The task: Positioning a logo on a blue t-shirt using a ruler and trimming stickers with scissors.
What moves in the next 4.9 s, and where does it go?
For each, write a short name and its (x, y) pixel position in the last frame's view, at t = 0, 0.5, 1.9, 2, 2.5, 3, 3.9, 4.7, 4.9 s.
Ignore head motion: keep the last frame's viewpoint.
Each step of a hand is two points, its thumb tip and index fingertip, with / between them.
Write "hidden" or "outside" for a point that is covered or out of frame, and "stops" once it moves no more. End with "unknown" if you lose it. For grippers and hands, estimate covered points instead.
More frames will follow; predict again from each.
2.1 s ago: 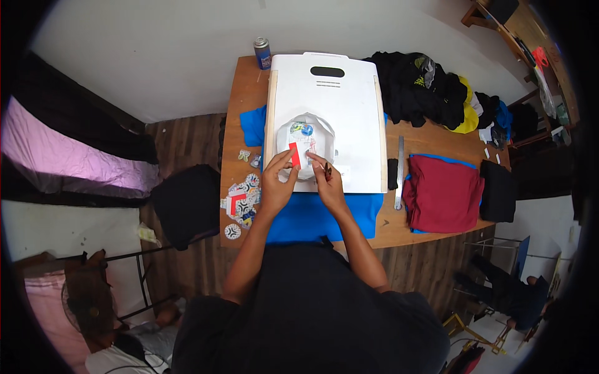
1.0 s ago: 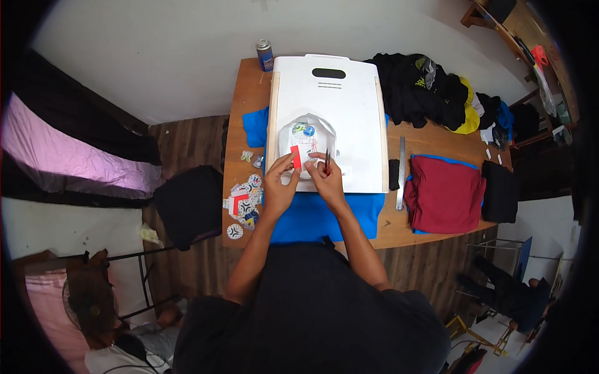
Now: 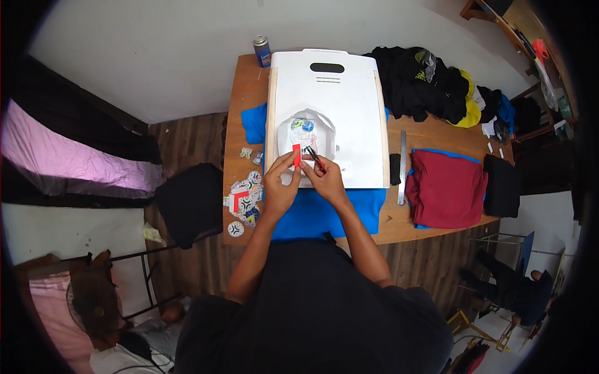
left hand: (297, 165)/(295, 147) (294, 166)/(290, 146) (291, 164)/(287, 149) (289, 165)/(285, 149) (291, 165)/(288, 150) (291, 164)/(287, 149) (290, 157)/(284, 140) stops

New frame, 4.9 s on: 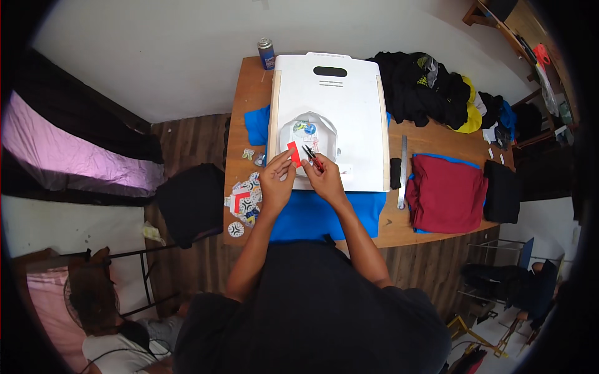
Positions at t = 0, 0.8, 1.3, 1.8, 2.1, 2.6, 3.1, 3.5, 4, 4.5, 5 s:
red-handled thread snips: (314, 159) (312, 159) (312, 158) (319, 156) (318, 156) (323, 149) (329, 154) (325, 156) (326, 155) (327, 153) (321, 158)
left hand: (292, 161)/(288, 144) (291, 161)/(286, 144) (292, 161)/(287, 144) (290, 160)/(286, 143) (290, 155)/(285, 138) (292, 156)/(287, 138) (286, 153)/(282, 140) (299, 159)/(296, 147) (300, 156)/(293, 138) (299, 156)/(291, 141) (299, 157)/(300, 149)
right hand: (299, 158)/(303, 162) (301, 157)/(302, 163) (298, 158)/(301, 163) (305, 153)/(305, 160) (302, 156)/(304, 157) (320, 146)/(309, 152) (315, 150)/(312, 156) (311, 151)/(311, 159) (313, 151)/(314, 159) (314, 151)/(314, 159) (308, 157)/(308, 164)

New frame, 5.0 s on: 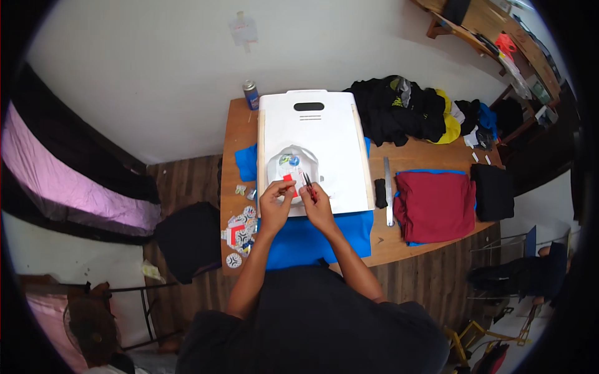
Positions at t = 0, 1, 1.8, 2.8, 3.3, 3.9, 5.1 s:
red and white flag patch: (294, 185) (287, 196) (289, 195) (293, 197) (300, 196) stops
red-handled thread snips: (310, 187) (320, 204) (319, 203) (329, 199) (313, 201) stops
left hand: (289, 188)/(289, 180) (282, 198)/(281, 186) (285, 198)/(280, 182) (289, 197)/(285, 185) (297, 196)/(295, 182) stops
right hand: (297, 187)/(298, 194) (319, 205)/(309, 208) (317, 206)/(308, 206) (326, 202)/(319, 200) (315, 206)/(305, 216) stops

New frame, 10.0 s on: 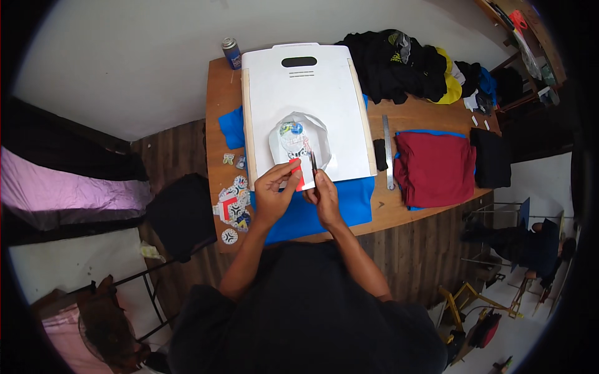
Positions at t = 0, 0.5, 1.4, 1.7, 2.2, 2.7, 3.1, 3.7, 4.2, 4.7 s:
red and white flag patch: (302, 174) (301, 176) (302, 176) (302, 176) (301, 177) (301, 176) (301, 177) (294, 168) (297, 169) (293, 164)
right hand: (316, 171)/(302, 179) (314, 174)/(298, 175) (313, 173)/(298, 175) (313, 172)/(298, 176) (312, 172)/(299, 178) (312, 172)/(299, 180) (312, 172)/(298, 178) (315, 179)/(307, 191) stops

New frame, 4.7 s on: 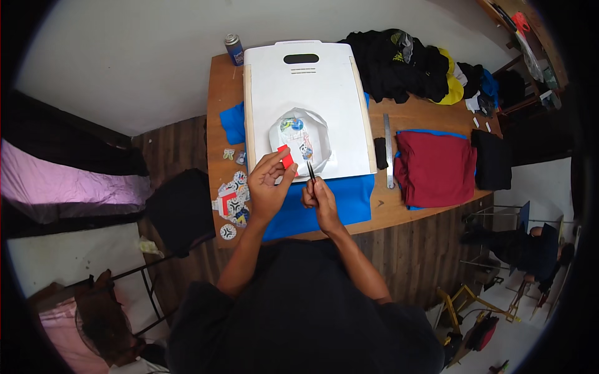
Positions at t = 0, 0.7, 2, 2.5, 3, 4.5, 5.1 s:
red and white flag patch: (292, 160) hidden (292, 161) (293, 161) (293, 160) (299, 165) (301, 169)

